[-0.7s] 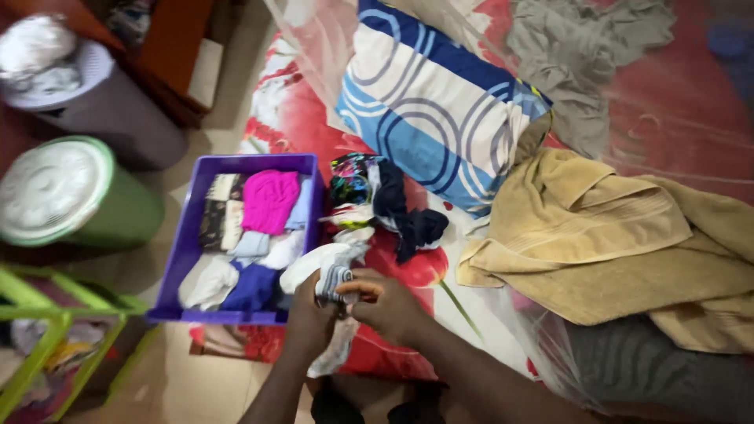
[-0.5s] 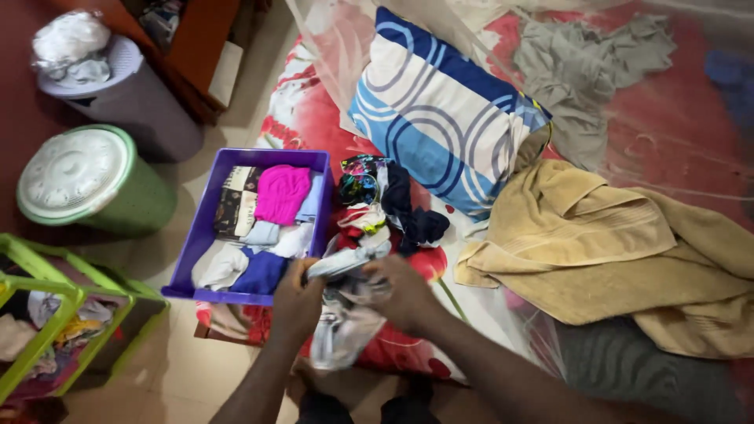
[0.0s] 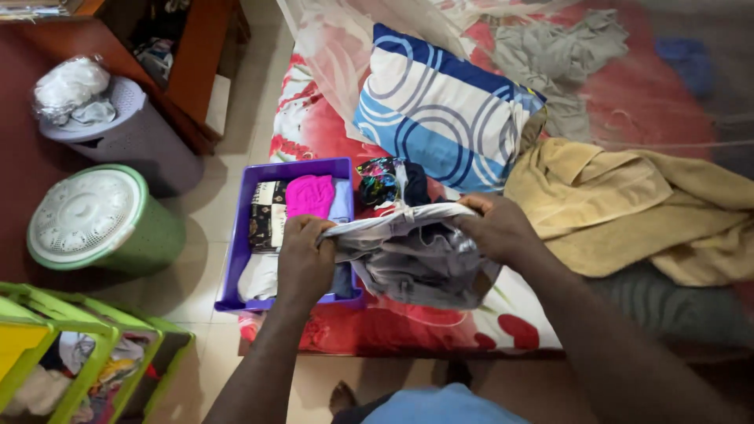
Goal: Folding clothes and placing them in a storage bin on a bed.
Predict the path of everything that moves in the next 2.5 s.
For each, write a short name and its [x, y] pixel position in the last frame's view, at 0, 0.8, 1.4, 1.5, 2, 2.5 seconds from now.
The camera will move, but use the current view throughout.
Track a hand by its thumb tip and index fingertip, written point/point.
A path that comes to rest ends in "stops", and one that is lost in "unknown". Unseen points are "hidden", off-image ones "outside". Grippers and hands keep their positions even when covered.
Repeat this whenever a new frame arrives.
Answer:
grey shorts with white waistband: [412, 253] [430, 280] [457, 265] [446, 268] [431, 321] [431, 277]
left hand: [330, 238]/[331, 226] [420, 213]/[416, 212] [437, 245]/[432, 237] [417, 245]/[416, 240] [398, 279]/[396, 272] [409, 274]/[411, 275]
right hand: [452, 219]/[448, 215] [428, 242]/[419, 220] [447, 231]/[442, 225] [460, 262]/[453, 238] [444, 275]/[429, 269] [479, 215]/[481, 198]

